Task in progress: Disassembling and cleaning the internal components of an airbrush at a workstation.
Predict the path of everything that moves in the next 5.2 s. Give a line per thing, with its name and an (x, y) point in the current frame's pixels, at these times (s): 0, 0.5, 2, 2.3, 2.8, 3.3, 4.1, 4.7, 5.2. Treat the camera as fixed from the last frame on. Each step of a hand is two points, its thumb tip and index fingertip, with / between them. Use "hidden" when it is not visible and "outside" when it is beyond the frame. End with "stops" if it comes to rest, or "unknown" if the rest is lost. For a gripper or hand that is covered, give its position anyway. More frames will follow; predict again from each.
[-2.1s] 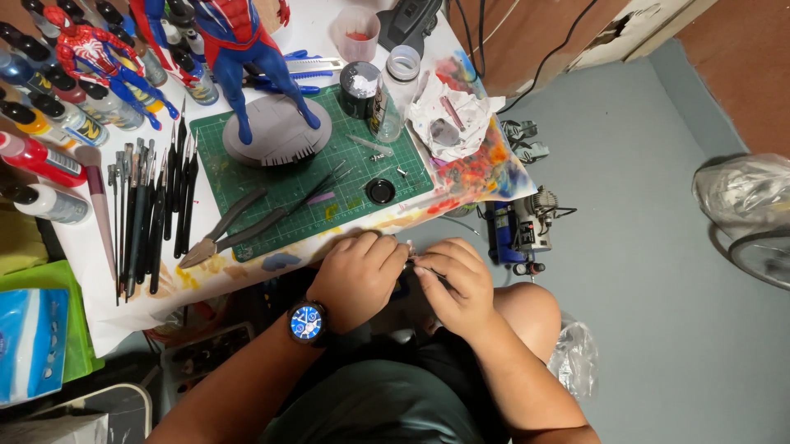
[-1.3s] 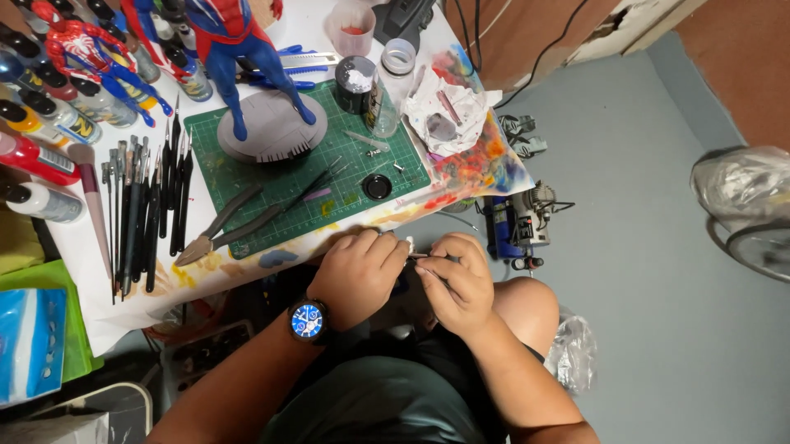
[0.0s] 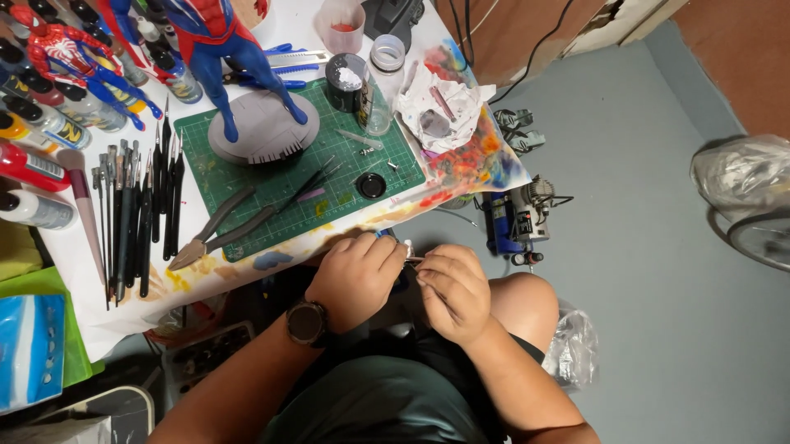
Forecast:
silver airbrush body: (411, 260) (411, 261) (413, 262) (413, 263) (410, 261) (401, 246) (415, 255) (453, 287) (442, 271)
small crumpled white tissue wad: (407, 247) (409, 247) (408, 249) (410, 249) (406, 250) (409, 256) (436, 270) (456, 264) (461, 256)
left hand: (396, 253)/(405, 245) (395, 255)/(405, 247) (397, 256)/(407, 248) (398, 259)/(407, 250) (397, 256)/(404, 251) (410, 260)/(402, 244) (406, 262)/(422, 261) (438, 286)/(444, 278) (438, 277)/(433, 267)
right hand: (420, 273)/(416, 274) (415, 274)/(411, 275) (425, 276)/(420, 276) (419, 275)/(416, 273) (433, 276)/(430, 275) (448, 255)/(451, 240) (444, 270)/(447, 263) (455, 254)/(454, 252) (464, 252)/(462, 245)

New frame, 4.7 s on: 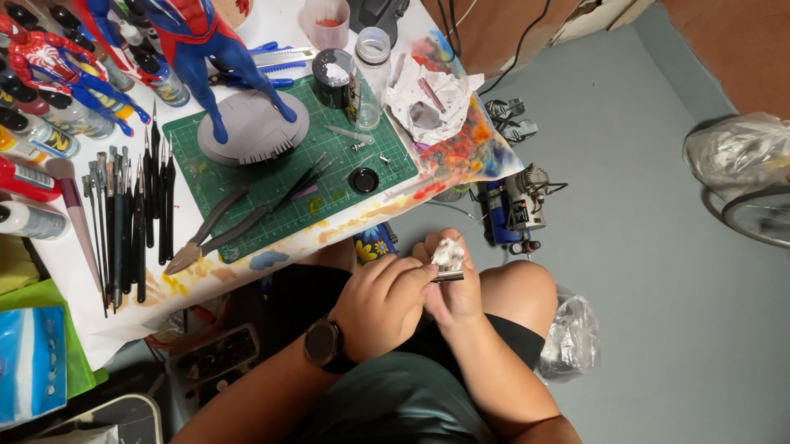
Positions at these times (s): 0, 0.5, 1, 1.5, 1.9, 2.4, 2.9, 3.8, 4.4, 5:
silver airbrush body: (444, 277) (432, 262) (432, 261) (432, 270) (436, 257) (431, 258) (438, 268) (440, 270) (443, 260) (443, 276)
small crumpled white tissue wad: (448, 255) (453, 247) (447, 248) (430, 251) (432, 246) (437, 249) (433, 257) (437, 251) (447, 252) (442, 255)
thin metal needle: hidden hidden hidden (446, 229) (449, 226) (459, 228) (459, 237) (463, 232) (470, 232) (466, 237)
left hand: (428, 277)/(434, 268) (429, 268)/(424, 259) (425, 271)/(420, 258) (423, 277)/(424, 261) (424, 266)/(430, 248) (417, 268)/(421, 253) (420, 269)/(427, 260) (424, 273)/(433, 258) (434, 273)/(433, 251) (431, 284)/(436, 263)
right hand: (447, 246)/(446, 244) (455, 243)/(453, 237) (451, 244)/(448, 238) (440, 247)/(429, 245) (436, 251)/(434, 248) (442, 246)/(436, 242) (438, 254)/(436, 256) (441, 245)/(440, 245) (451, 246)/(445, 242) (444, 249)/(439, 249)

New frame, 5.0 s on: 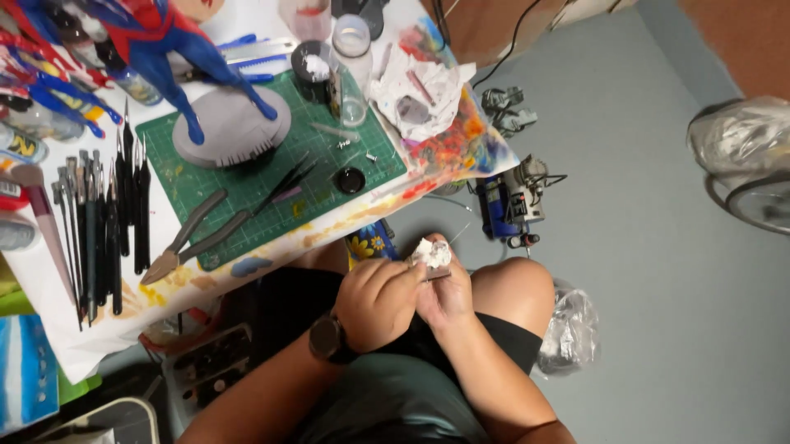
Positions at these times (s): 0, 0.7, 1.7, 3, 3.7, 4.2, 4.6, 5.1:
silver airbrush body: (434, 275) (410, 246) (411, 248) (401, 244) (386, 256) (384, 269) (393, 272) (393, 275)
small crumpled white tissue wad: (433, 253) (459, 254) (460, 253) (383, 67) stops
thin metal needle: (459, 233) (490, 228) (487, 226) hidden hidden (404, 273) (409, 279) (408, 287)
small silver airbrush trigger: (370, 157) (370, 157) (370, 157) (370, 157) (421, 200) (412, 265) (416, 266) hidden
left hand: (421, 284)/(426, 262) (405, 243)/(422, 249) (404, 244)/(423, 251) (398, 252)/(401, 248) (386, 258)/(386, 247) (390, 271)/(390, 262) (396, 276)/(396, 263) (398, 276)/(398, 263)
right hand: (436, 246)/(432, 246) (465, 247)/(464, 244) (464, 245)/(464, 242) (382, 156)/(379, 141) (431, 206)/(422, 210) (412, 265)/(414, 263) (412, 266)/(412, 262) (422, 262)/(426, 263)

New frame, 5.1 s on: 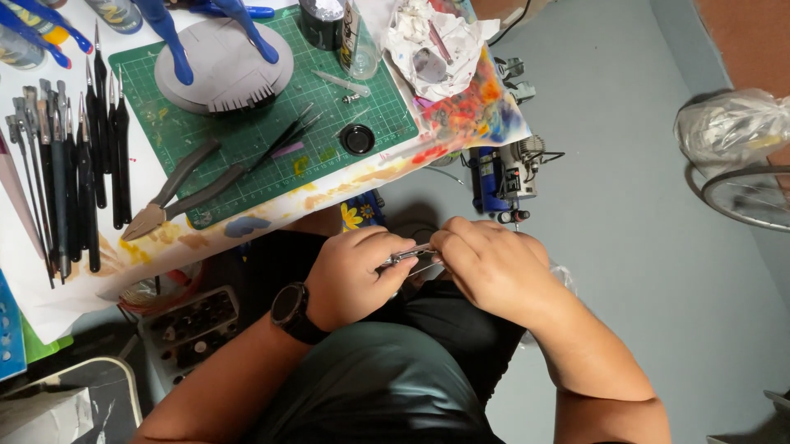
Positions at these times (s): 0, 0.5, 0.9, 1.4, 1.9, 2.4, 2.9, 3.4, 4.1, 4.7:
silver airbrush body: (406, 255) (402, 254) (401, 259) (390, 253) (388, 240) (381, 237) (417, 253) (435, 237) (488, 256) (496, 262)
thin metal needle: (423, 269) (419, 272) (427, 272) (443, 258) (471, 71) (456, 73) stops
small silver airbrush trigger: hidden hidden hidden hidden hidden hidden hidden (479, 261) (535, 269) (544, 271)
left hand: (412, 257)/(413, 243) (411, 254)/(411, 240) (411, 261)/(419, 250) (405, 255)/(410, 247) (392, 241)/(393, 233) (382, 233)/(388, 228) (420, 256)/(422, 254) (447, 258)/(445, 229) (494, 260)/(488, 254) (504, 263)/(504, 257)
right hand: (443, 244)/(445, 245) (438, 244)/(436, 241) (423, 257)/(421, 247) (411, 252)/(404, 239) (484, 92)/(475, 65) (454, 106)/(449, 102) (444, 253)/(427, 245) (481, 256)/(470, 250) (532, 279)/(525, 276) (533, 270)/(532, 279)

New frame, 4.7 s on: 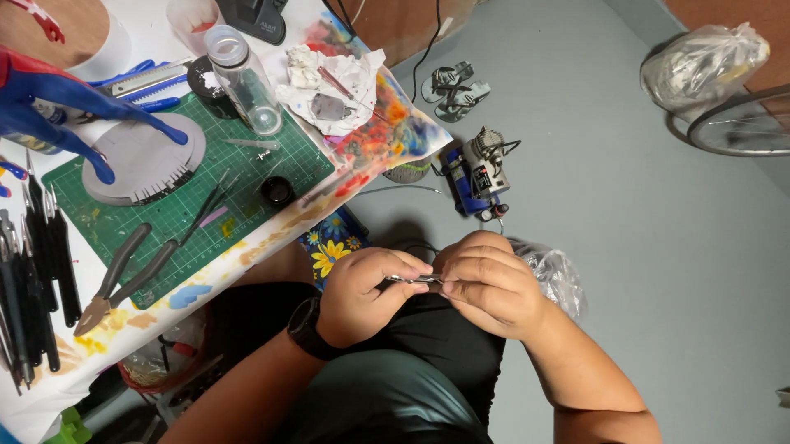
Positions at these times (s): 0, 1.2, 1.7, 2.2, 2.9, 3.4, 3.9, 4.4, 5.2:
right hand: (439, 282)/(441, 291) (439, 285)/(435, 275) (439, 284)/(436, 276) (435, 278)/(430, 272) (418, 273)/(421, 268) (419, 273)/(419, 266) (421, 270)/(420, 264) (425, 265)/(424, 259) (425, 267)/(428, 262)

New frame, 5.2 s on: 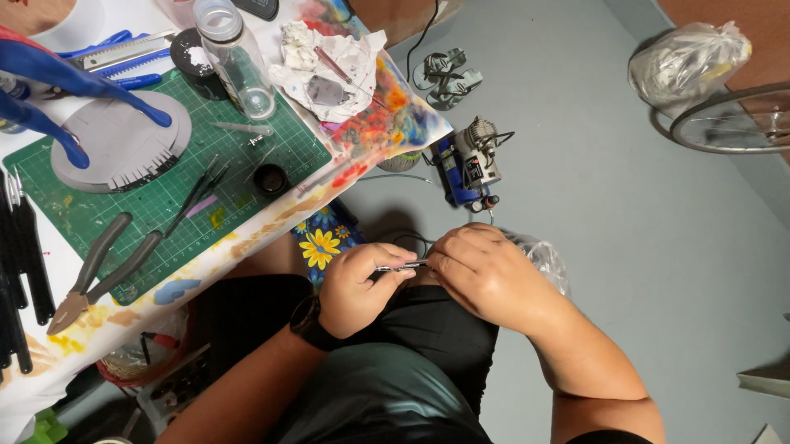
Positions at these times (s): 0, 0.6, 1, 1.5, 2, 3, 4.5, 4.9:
silver airbrush body: (401, 266) (402, 268) (401, 270) (400, 264) (399, 227) (392, 225) (387, 233) (386, 236)
left hand: (415, 268)/(404, 264) (416, 269)/(404, 267) (416, 269)/(406, 267) (414, 272)/(406, 259) (406, 232)/(398, 219) (398, 230)/(388, 217) (380, 241)/(387, 232) (378, 240)/(384, 231)
right hand: (426, 262)/(429, 257) (429, 266)/(434, 259) (432, 263)/(431, 259) (420, 269)/(426, 261) (420, 227)/(411, 232) (418, 223)/(407, 222) (394, 234)/(386, 224) (391, 238)/(386, 224)

